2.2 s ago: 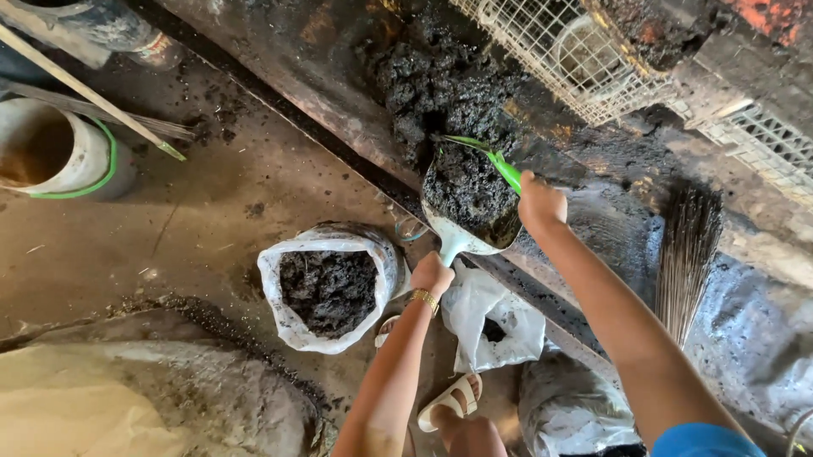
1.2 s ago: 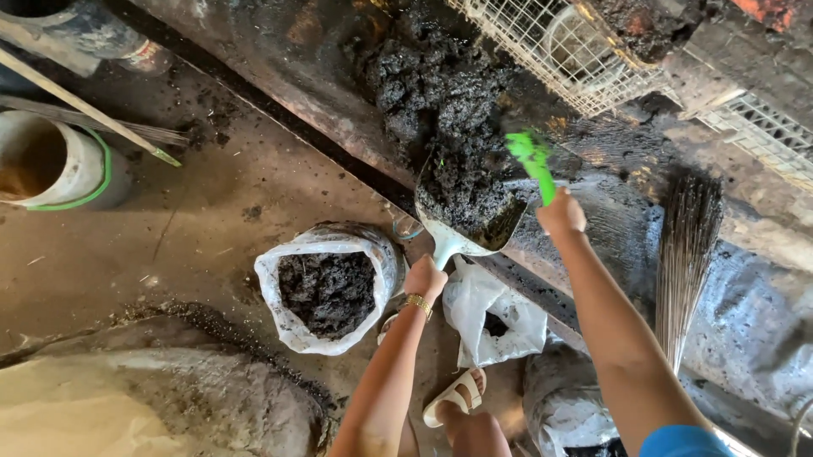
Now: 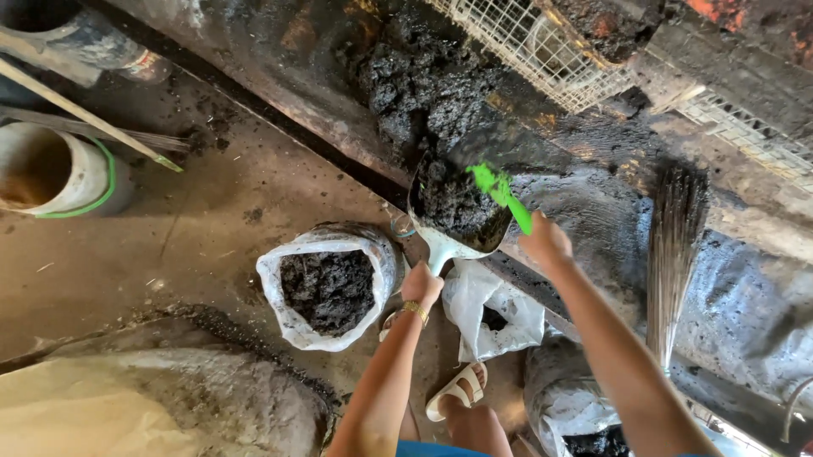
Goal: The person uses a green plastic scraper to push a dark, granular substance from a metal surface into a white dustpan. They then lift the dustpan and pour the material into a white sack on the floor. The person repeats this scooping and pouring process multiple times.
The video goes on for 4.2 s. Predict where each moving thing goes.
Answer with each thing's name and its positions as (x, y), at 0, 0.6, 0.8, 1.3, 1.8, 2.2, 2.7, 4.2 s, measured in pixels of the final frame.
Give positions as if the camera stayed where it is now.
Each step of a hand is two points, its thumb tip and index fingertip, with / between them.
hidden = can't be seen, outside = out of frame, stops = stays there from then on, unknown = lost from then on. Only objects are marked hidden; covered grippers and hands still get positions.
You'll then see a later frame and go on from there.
green hand trowel: (503, 194) (499, 205) (523, 181) (505, 168) (486, 158) (507, 176) (527, 214) (518, 227)
left hand: (438, 278)/(430, 273) (436, 282)/(428, 274) (432, 283)/(425, 275) (430, 285)/(423, 279) (429, 283)/(424, 277) (429, 286)/(424, 279) (428, 287)/(422, 279) (426, 295)/(416, 288)
right hand: (523, 242)/(531, 225) (527, 252)/(533, 236) (542, 228)/(550, 209) (535, 218)/(540, 201) (509, 198)/(517, 185) (537, 223)/(543, 209) (542, 269)/(555, 250) (534, 283)/(543, 267)

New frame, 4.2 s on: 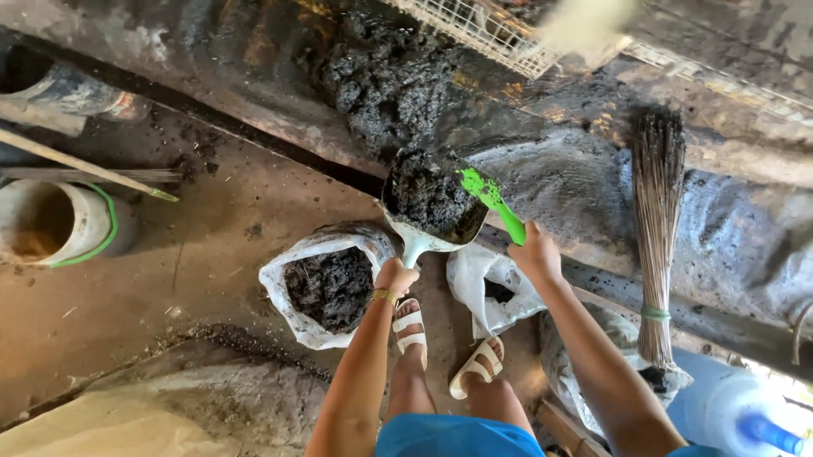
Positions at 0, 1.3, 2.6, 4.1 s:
green hand trowel: (490, 197) (552, 212) (561, 227) (561, 227)
white dustpan: (431, 211) (454, 220) (528, 350) (542, 335)
left hand: (414, 278)/(406, 272) (438, 288)/(432, 275) (496, 404)/(482, 391) (481, 334)/(479, 335)
right hand: (513, 248)/(522, 232) (549, 247)/(547, 252) (496, 405)/(495, 396) (526, 377)/(524, 373)

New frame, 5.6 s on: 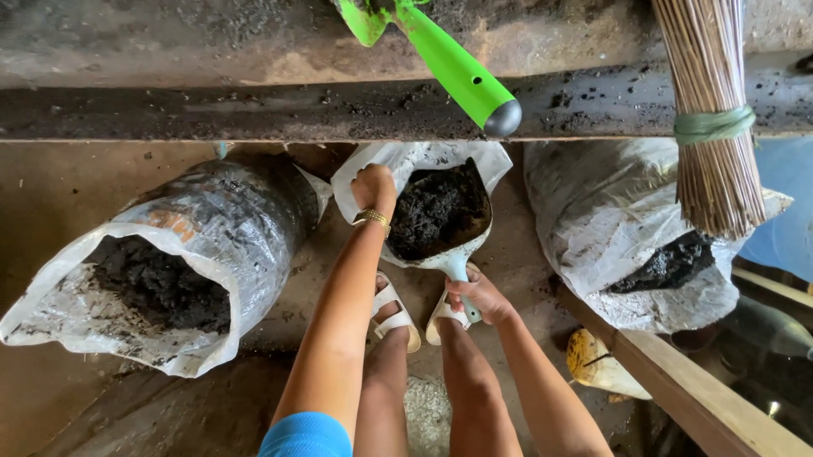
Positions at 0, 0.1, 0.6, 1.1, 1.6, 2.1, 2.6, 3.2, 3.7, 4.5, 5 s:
green hand trowel: (406, 15) (406, 15) (406, 15) (406, 15) (406, 15) (406, 15) (406, 15) (417, 15) (491, 158) (538, 250) (489, 237)
white dustpan: (440, 226) (439, 226) (455, 216) (464, 199) (467, 203) (456, 206) (444, 204) (443, 217) (438, 226) (442, 221) (435, 225)
small white sack: (413, 171) (419, 174) (452, 194) (455, 187) (449, 195) (438, 187) (438, 201) stops
left hand: (388, 185)/(386, 192) (396, 176)/(397, 177) (394, 166)/(396, 160) (382, 155)/(378, 151) (426, 242)/(419, 237) (398, 222)/(398, 221) (441, 224)/(447, 243) (444, 243)/(443, 251) (445, 243)/(444, 251) (449, 252)/(445, 257) (438, 267)/(435, 269)
right hand: (445, 286)/(448, 284) (443, 287)/(449, 285) (450, 246)/(455, 251) (469, 225)/(473, 235) (472, 228)/(474, 238) (469, 234)/(469, 242) (452, 246)/(450, 245) (496, 69)/(439, 107) (574, 322)/(525, 295) (565, 329)/(567, 311) (509, 277)/(520, 260)

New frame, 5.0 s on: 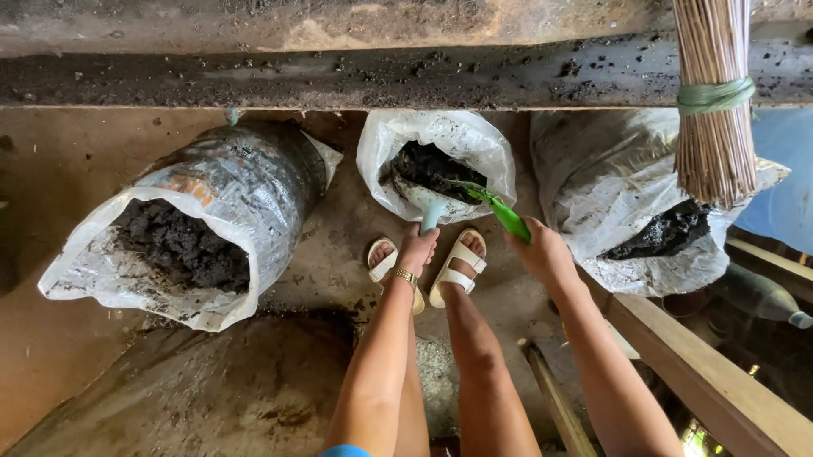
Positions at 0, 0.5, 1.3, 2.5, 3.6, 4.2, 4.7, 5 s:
green hand trowel: (489, 199) (463, 173) (484, 184) (465, 176) (464, 166) (490, 168) (500, 180) (523, 205)
white dustpan: (436, 188) (429, 188) (431, 188) (436, 187) (440, 198) (445, 189) (438, 207) (440, 230)
left hand: (438, 229)/(435, 231) (431, 230)/(428, 229) (430, 232)/(426, 230) (436, 229)/(432, 231) (445, 252)/(437, 252) (451, 233)/(444, 234) (443, 261)/(435, 260) (436, 300)/(431, 299)
right hand: (507, 238)/(518, 222) (476, 200)/(487, 193) (501, 210)/(512, 207) (486, 198)/(495, 196) (477, 182)/(489, 181) (507, 193)/(519, 197) (524, 213)/(535, 215) (571, 259)/(569, 271)

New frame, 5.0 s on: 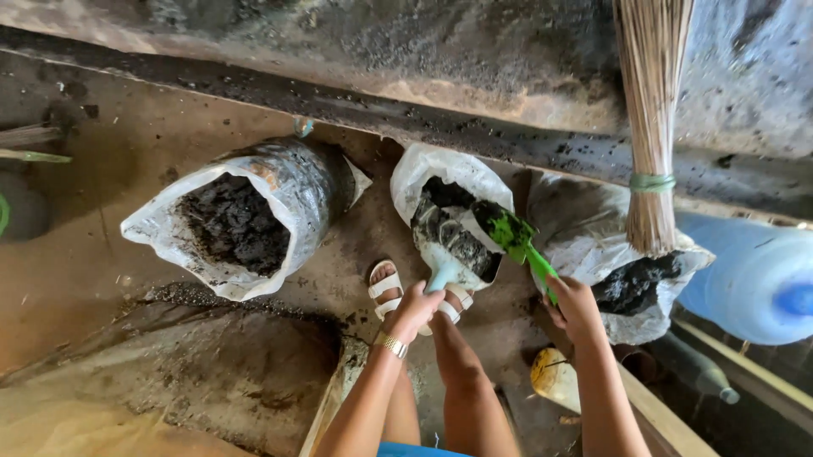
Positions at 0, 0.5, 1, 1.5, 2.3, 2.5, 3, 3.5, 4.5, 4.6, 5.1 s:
green hand trowel: (518, 241) (542, 266) (576, 246) (481, 218) (469, 149) (500, 140) (441, 146) (301, 89) outside outside outside
white dustpan: (456, 241) (429, 265) (355, 270) (198, 201) (243, 103) (322, 99) (290, 114) (105, 143) (112, 100) (110, 101) (112, 77)
left hand: (444, 293)/(437, 295) (402, 338)/(404, 332) (338, 366)/(346, 360) (225, 318)/(237, 276) (249, 218)/(254, 188) (325, 200)/(324, 180) (304, 232)/(306, 208) (154, 277)/(170, 243) (153, 207)/(167, 199) (150, 205)/(165, 199) (163, 181)/(178, 179)
right hand: (550, 277)/(546, 289) (602, 343)/(565, 332) (609, 375)/(580, 352) (508, 307)/(501, 297) (479, 231)/(473, 226) (506, 219)/(499, 217) (459, 240)/(455, 233) (332, 193)/(347, 183) outside outside (154, 31)/outside

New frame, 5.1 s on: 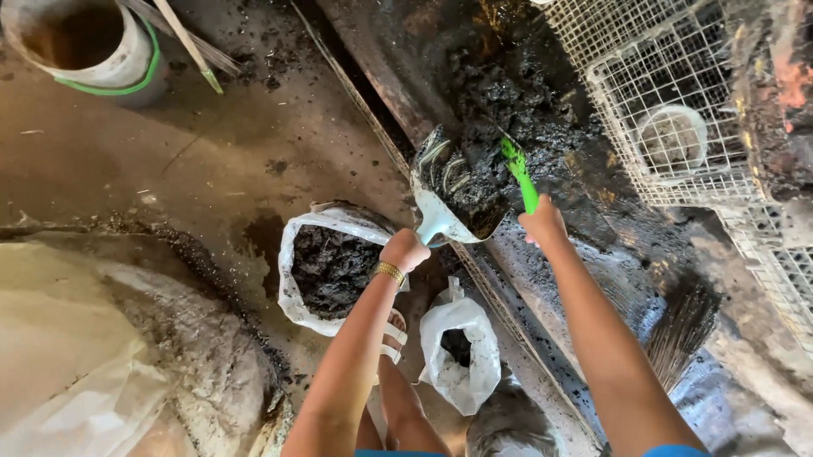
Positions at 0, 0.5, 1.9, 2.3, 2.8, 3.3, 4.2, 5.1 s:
green hand trowel: (518, 168) (516, 170) (552, 209) (547, 217) (536, 208) (554, 199) (528, 165) (554, 224)
left hand: (428, 256)/(417, 251) (431, 259)/(420, 254) (423, 256)/(415, 248) (422, 256)/(416, 250) (418, 256)/(412, 251) (417, 255)/(412, 248) stops
right hand: (522, 221)/(533, 209) (533, 232)/(544, 215) (539, 248)/(538, 252) (554, 274)/(562, 267) (527, 254)/(524, 259) (555, 262)/(567, 249) (532, 225)/(548, 209) (551, 279)/(562, 270)

